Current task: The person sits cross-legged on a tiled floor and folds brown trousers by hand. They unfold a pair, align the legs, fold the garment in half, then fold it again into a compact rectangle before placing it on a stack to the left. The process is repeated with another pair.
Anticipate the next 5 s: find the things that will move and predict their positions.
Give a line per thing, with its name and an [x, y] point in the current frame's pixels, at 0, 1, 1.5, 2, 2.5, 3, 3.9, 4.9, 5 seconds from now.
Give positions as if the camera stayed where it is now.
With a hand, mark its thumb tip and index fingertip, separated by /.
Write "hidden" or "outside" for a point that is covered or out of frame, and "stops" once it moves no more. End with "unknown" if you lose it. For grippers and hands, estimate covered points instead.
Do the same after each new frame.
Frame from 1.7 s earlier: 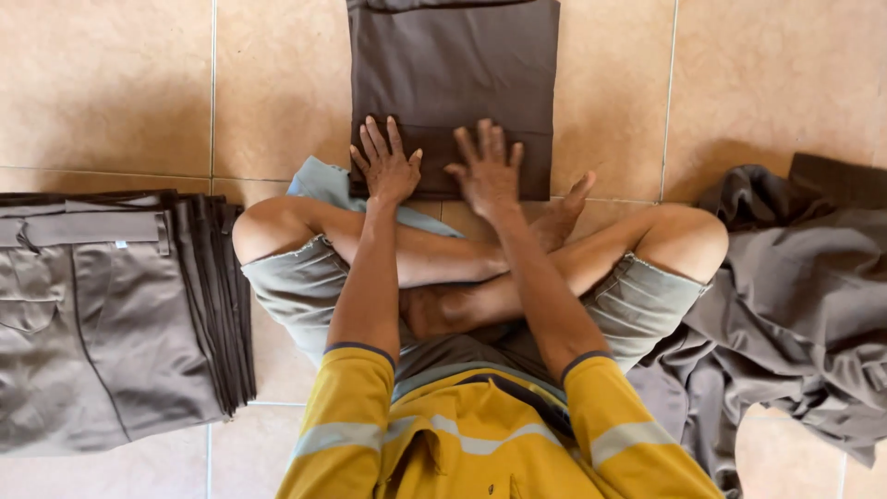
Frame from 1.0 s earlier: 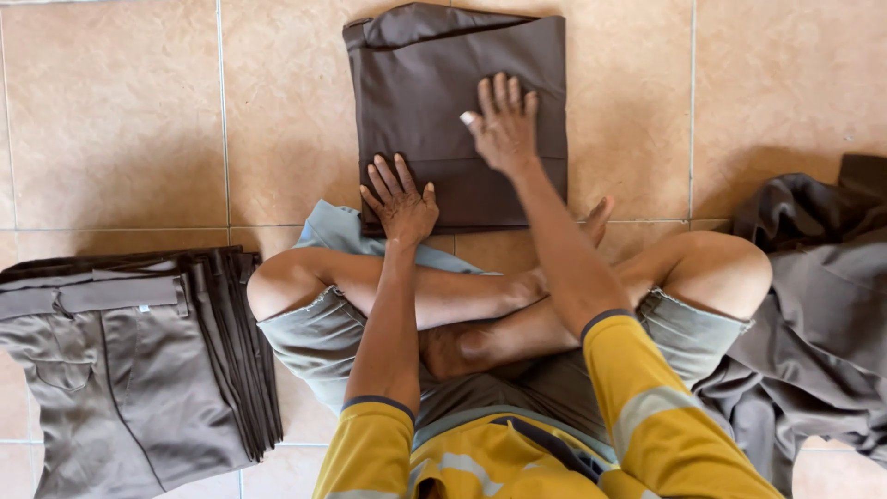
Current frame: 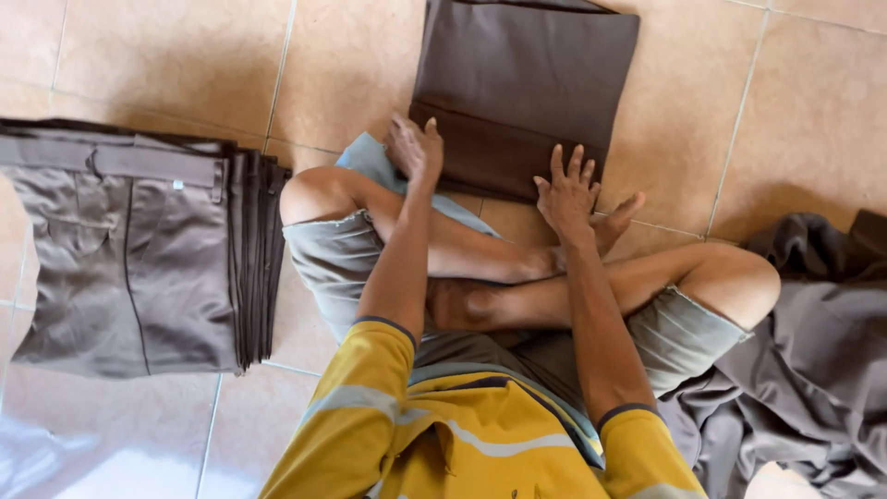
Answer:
brown trousers: [521, 97] [413, 36] [517, 106] [527, 115] [532, 126] [552, 138] [562, 116] [540, 94] [541, 98]
left hand: [432, 124]/[394, 114] outside [492, 159]/[493, 147] [414, 142]/[409, 139] [421, 145]/[406, 133] [465, 174]/[452, 174] [482, 179]/[482, 185] [506, 170]/[491, 140] [501, 167]/[490, 138]
right hand: [534, 181]/[557, 149] [558, 165]/[555, 165] [568, 172]/[588, 172] [597, 166]/[607, 180] [618, 178]/[623, 186] [595, 170]/[605, 140] [496, 214]/[513, 177] [507, 199]/[514, 210] [516, 206]/[523, 195]

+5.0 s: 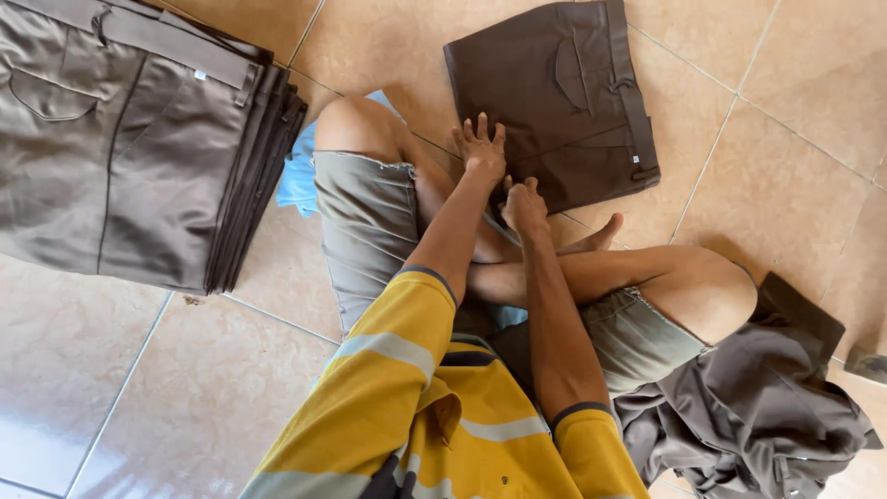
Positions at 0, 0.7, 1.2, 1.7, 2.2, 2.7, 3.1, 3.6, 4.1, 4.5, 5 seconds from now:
brown trousers: [554, 107] [554, 107] [550, 101] [554, 94] [562, 103] [527, 93] [541, 98] [544, 105] [537, 113] [534, 108] [484, 128]
left hand: [502, 160]/[498, 131] [501, 169]/[500, 127] [506, 153]/[498, 128] [496, 103]/[481, 67] [488, 132]/[451, 97] [441, 94]/[429, 49] [484, 151]/[459, 92] [494, 143]/[462, 90] [444, 94]/[421, 75] [443, 104]/[432, 84] [394, 87]/[376, 83]
right hand: [510, 196]/[517, 189] [504, 199]/[508, 181] [502, 206]/[511, 178] [498, 200]/[510, 175] [495, 205]/[509, 177] [558, 183]/[571, 184] [583, 188]/[604, 192] [554, 164]/[590, 160] [587, 164]/[602, 176] [594, 159]/[605, 168] [597, 115]/[596, 132]

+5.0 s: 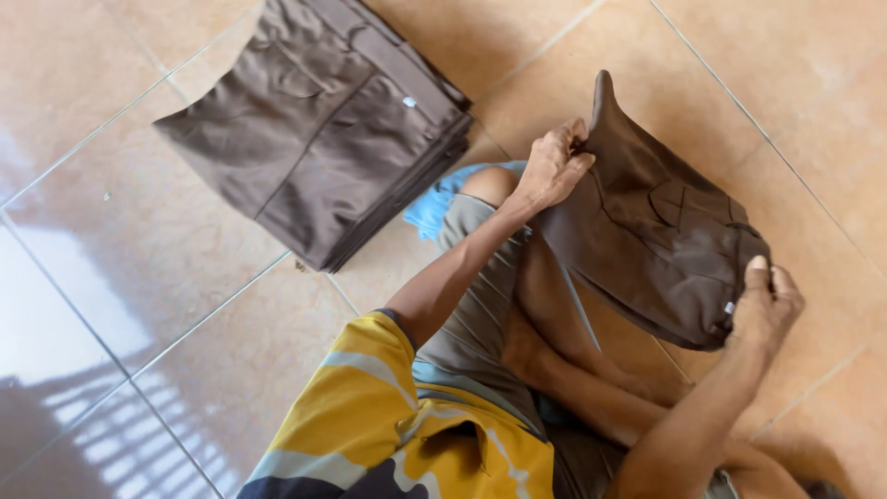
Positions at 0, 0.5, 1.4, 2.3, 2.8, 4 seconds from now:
brown trousers: [651, 229] [317, 56] [295, 102] [379, 133] stops
left hand: [584, 160]/[570, 150] [141, 80]/[117, 116] [262, 197]/[227, 187] [392, 183]/[329, 145] [794, 363]/[830, 287] outside
right hand: [762, 259]/[751, 274] outside [418, 51]/[410, 45] [569, 148]/[636, 127] outside outside

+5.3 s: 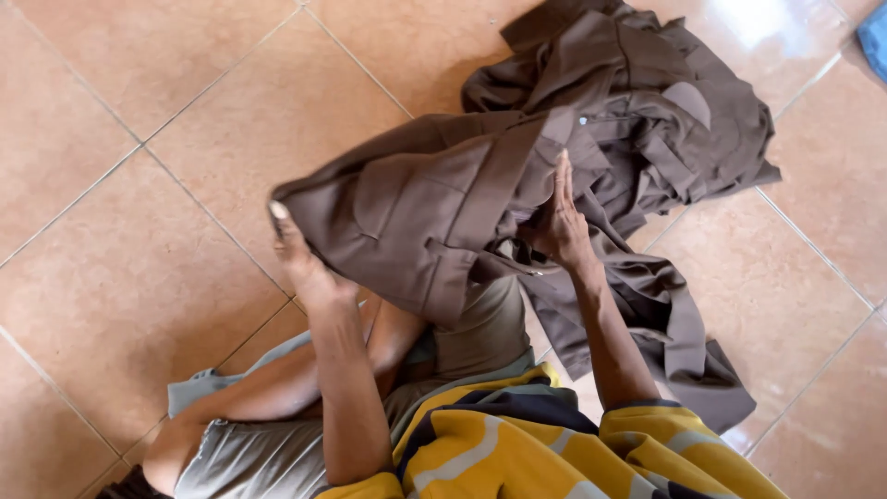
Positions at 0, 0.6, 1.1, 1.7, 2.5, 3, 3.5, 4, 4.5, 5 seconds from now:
brown trousers: [464, 201] [508, 208] [299, 219] [297, 189] [251, 236] [220, 276] [311, 193] [253, 230] [225, 238] [241, 255]
left hand: [284, 197]/[298, 181] [384, 293]/[368, 276] [135, 386]/[154, 371] [233, 315]/[226, 323] [227, 325]/[226, 321] [192, 284]/[189, 288] [225, 221]/[181, 194] [190, 321]/[175, 306] [270, 232]/[221, 203] [261, 274]/[258, 266]
right hand: [519, 229]/[564, 152] [554, 170]/[549, 145] [270, 233]/[244, 169] [369, 209]/[370, 198] [299, 228]/[281, 204] [260, 325]/[251, 314] [281, 354]/[258, 327] [318, 249]/[312, 221] [306, 232]/[316, 191] [321, 219]/[339, 214]

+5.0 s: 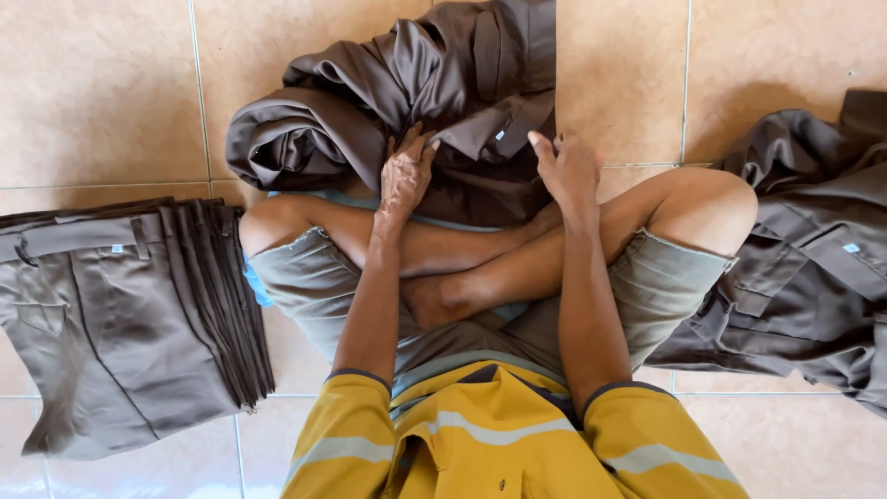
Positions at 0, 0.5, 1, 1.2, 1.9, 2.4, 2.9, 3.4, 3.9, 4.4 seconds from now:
brown trousers: [416, 104] [418, 102] [409, 109] [403, 113] [405, 120] [410, 111] [409, 122] [404, 133] [402, 140] [401, 145]
left hand: [437, 142]/[436, 131] [469, 167]/[439, 125] [459, 160]/[436, 127] [450, 166]/[438, 133] [459, 187]/[439, 162] [471, 199]/[439, 153] [466, 184]/[450, 154] [477, 199]/[454, 157] [465, 191]/[454, 165] [442, 177]/[432, 186]
right hand: [532, 141]/[543, 147] [574, 105]/[569, 113] [506, 138]/[510, 130] [488, 158]/[507, 146] [468, 173]/[472, 160] [482, 184]/[471, 176] [484, 188]/[462, 167] [496, 181]/[475, 181] [483, 183]/[475, 173] [497, 160]/[503, 158]

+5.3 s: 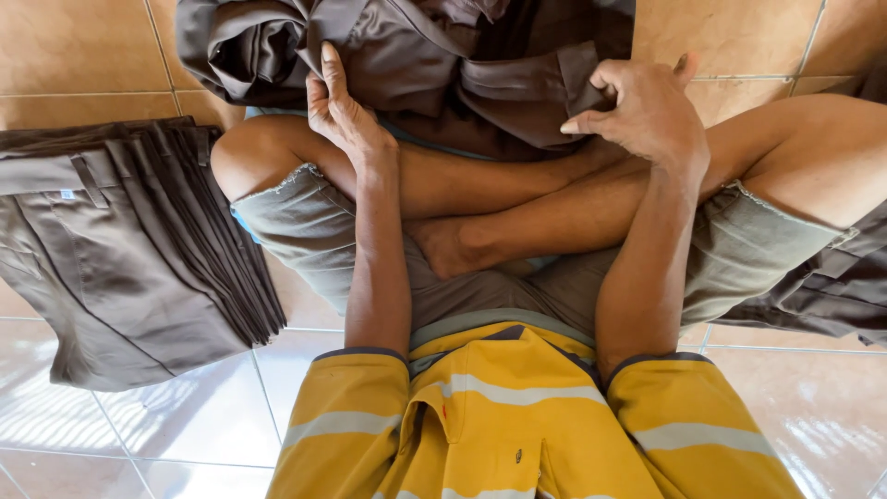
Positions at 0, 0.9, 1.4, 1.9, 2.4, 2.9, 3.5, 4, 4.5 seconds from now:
brown trousers: [416, 58] outside outside outside outside outside outside outside outside
left hand: [326, 53]/[334, 56] [541, 17]/outside [581, 64]/[583, 2] [533, 19]/outside outside outside outside/[151, 11] [145, 36]/[138, 41] [133, 41]/[137, 40]
right hand: [561, 123]/[606, 103] [586, 57]/outside [595, 32]/outside [612, 1]/outside [376, 147]/[367, 110] [438, 54]/[426, 18] outside outside outside

